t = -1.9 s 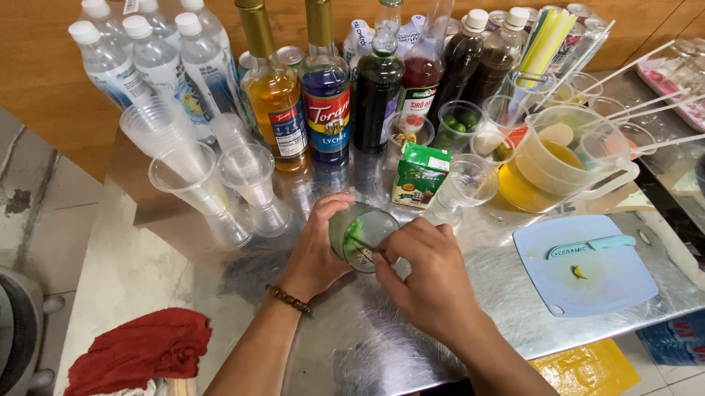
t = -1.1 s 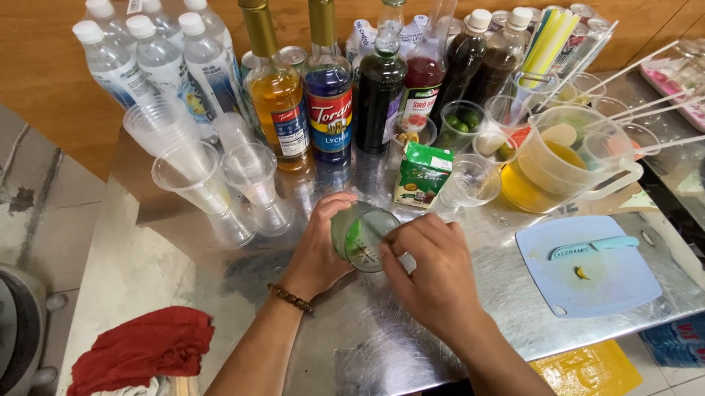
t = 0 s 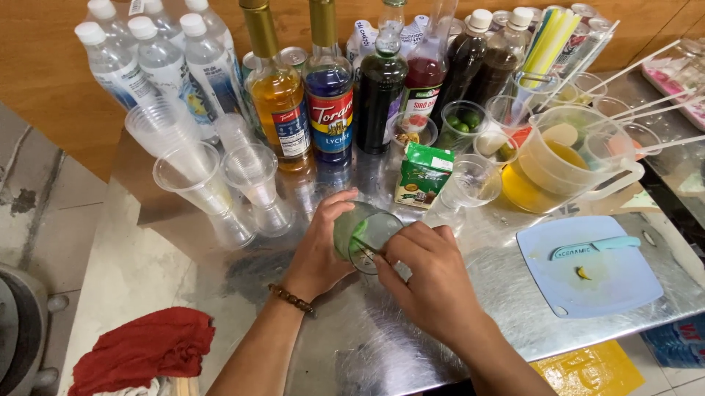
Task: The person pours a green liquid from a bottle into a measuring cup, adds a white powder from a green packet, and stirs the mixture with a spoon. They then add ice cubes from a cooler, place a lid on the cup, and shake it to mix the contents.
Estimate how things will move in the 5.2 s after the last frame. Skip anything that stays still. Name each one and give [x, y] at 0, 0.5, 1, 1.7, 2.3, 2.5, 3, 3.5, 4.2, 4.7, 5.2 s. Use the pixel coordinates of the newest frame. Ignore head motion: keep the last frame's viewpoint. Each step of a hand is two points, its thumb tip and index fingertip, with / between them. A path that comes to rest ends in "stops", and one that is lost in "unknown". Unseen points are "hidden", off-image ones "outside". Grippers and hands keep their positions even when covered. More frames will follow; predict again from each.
clear glass with green liquid: [366, 236] [366, 236] [367, 238] [354, 223] [353, 225] [352, 225] [353, 218] [350, 213] stops
long metal spoon: [370, 249] [374, 244] [378, 247] [388, 234] [390, 243] [390, 237] [450, 192] [299, 137] [228, 178] stops
small clear plastic cup: [253, 176] [253, 176] [253, 176] [253, 176] [253, 176] [253, 176] [253, 176] [253, 176] [253, 176] [253, 176] [277, 178]
left hand: [378, 254]/[355, 208] [379, 257]/[353, 207] [377, 256]/[355, 206] [373, 248]/[335, 192] [371, 243]/[332, 195] [373, 247]/[333, 194] [373, 252]/[331, 193] [372, 243]/[328, 188] [368, 241]/[321, 188] [369, 241]/[321, 191] [283, 197]/[275, 183]
right hand: [378, 257]/[392, 269] [381, 255]/[396, 266] [384, 258]/[398, 270] [406, 254]/[418, 270] [412, 256]/[424, 268] [420, 252]/[430, 266] [512, 207]/[520, 224] [336, 141]/[338, 138] [381, 5]/outside outside [334, 128]/[332, 133]

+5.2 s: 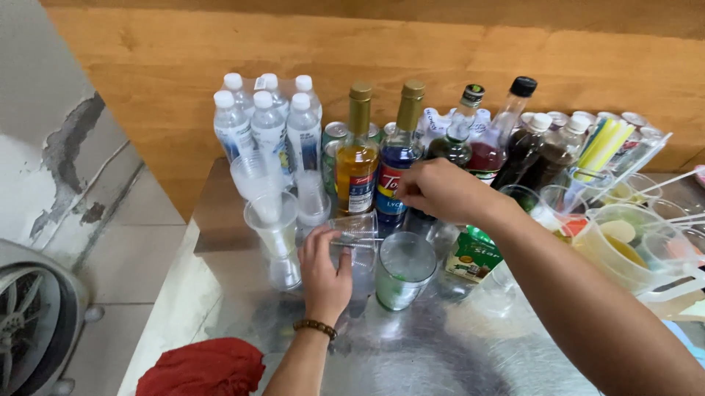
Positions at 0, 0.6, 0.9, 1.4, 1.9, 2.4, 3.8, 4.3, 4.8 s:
long metal spoon: [359, 243] [361, 244] [365, 242] [344, 210] [352, 184] [541, 208] outside outside outside
small clear plastic cup: [351, 232] [352, 236] [353, 239] [344, 226] [339, 225] [350, 226] [360, 221] stops
left hand: [345, 248]/[340, 235] [351, 264]/[345, 229] [353, 265]/[341, 228] [352, 262]/[316, 229] [343, 258]/[314, 227] [357, 256]/[322, 233] unknown
right hand: [405, 196]/[402, 199] [390, 233]/[396, 236] [395, 237]/[396, 241] [352, 202]/[354, 201] [385, 170]/[380, 165] [547, 208]/[556, 228] outside outside outside

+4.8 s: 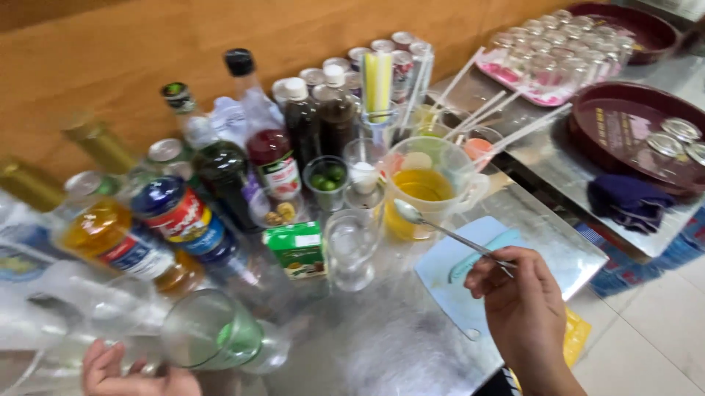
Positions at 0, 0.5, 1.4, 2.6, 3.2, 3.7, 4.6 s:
long metal spoon: [454, 235] [397, 253] [297, 236] [276, 298] [305, 287] outside outside
small clear plastic cup: [119, 312] [119, 312] [124, 319] [140, 319] stops
left hand: [189, 340]/[117, 354] [173, 349]/[113, 357] [169, 340]/[113, 351] outside outside outside outside
right hand: [524, 261]/[499, 258] [461, 269]/[436, 263] [358, 237]/[338, 232] [352, 291]/[330, 294] [381, 300]/[353, 294] outside outside

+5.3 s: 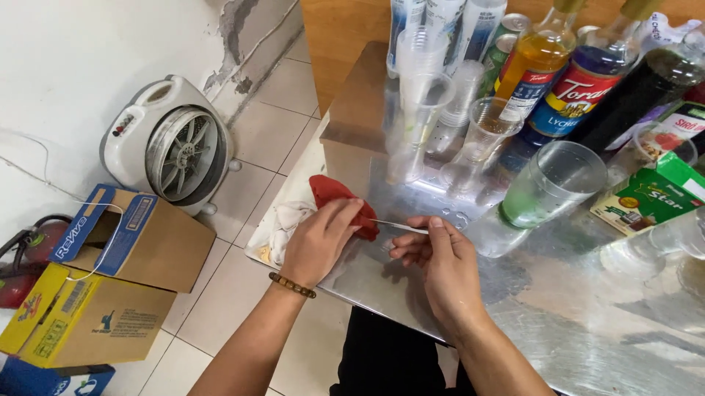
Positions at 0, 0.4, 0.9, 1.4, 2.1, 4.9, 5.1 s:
long metal spoon: [397, 225] [390, 225] [459, 213] [577, 282] outside outside outside
red cloth: [344, 206] [347, 209] [347, 217] [328, 202] stops
left hand: [355, 225]/[360, 199] [358, 230]/[361, 209] [355, 221]/[348, 186] [522, 233]/[517, 244] outside [569, 280]/[569, 270] [599, 292]/[591, 263]
right hand: [437, 221]/[408, 222] [441, 213]/[418, 223] [532, 219]/[500, 233] [641, 331]/[661, 281] outside outside outside

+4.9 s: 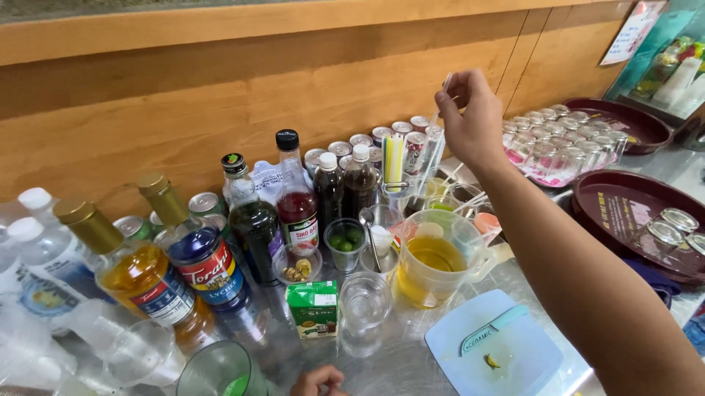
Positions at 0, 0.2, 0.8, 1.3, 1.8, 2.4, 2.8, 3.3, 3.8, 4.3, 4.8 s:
clear glass with green liquid: [224, 374] [224, 374] [224, 374] [224, 374] [224, 374] [224, 374] [224, 374] [224, 374] [224, 374] outside outside
bunch of yellow and pastel straws: [393, 162] [393, 162] [393, 162] [391, 159] [396, 159] [388, 167] [388, 167] [386, 163] [387, 179] stops
white plastic spoon: hidden hidden hidden hidden hidden hidden hidden hidden [426, 143] [261, 347] outside
left hand: [345, 389]/[340, 376] [363, 387]/[342, 365] outside/[330, 349] outside/[287, 341] outside/[286, 341] outside/[296, 341] outside/[300, 344] outside/[334, 354] outside outside/[196, 376] outside/[161, 393]
right hand: [442, 93]/[448, 90] [443, 96]/[449, 97] [428, 153]/[437, 129] [390, 188]/[377, 168] [382, 188]/[378, 172] [405, 132]/[420, 146] [411, 143]/[415, 154] [383, 185]/[392, 177] [443, 126]/[444, 134] [261, 366]/[261, 310] outside/[226, 386]

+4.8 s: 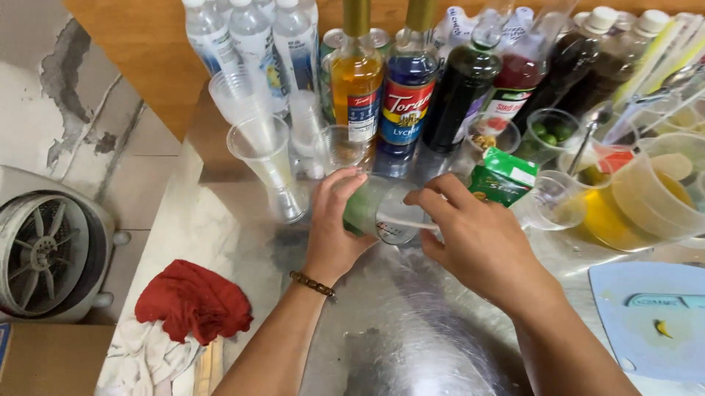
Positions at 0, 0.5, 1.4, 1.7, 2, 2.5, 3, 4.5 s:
clear glass with green liquid: [382, 209] [388, 212] [401, 225] [403, 227] [404, 230] [403, 233] [398, 232] [390, 228]
white plastic spoon: [408, 222] [393, 225] [412, 222] [417, 235] [421, 233] [419, 229] [403, 242] [401, 229]
left hand: [387, 227]/[366, 177] [399, 234]/[368, 179] [398, 246]/[392, 191] [391, 249]/[387, 187] [389, 247]/[378, 182] [408, 247]/[389, 191] [406, 240]/[377, 192] [402, 231]/[369, 191]
right hand: [431, 234]/[413, 200] [416, 238]/[410, 230] [427, 232]/[427, 221] [445, 239]/[440, 243] [453, 242]/[453, 244] [437, 241]/[446, 247] [420, 256]/[427, 265] [421, 251]/[423, 253]

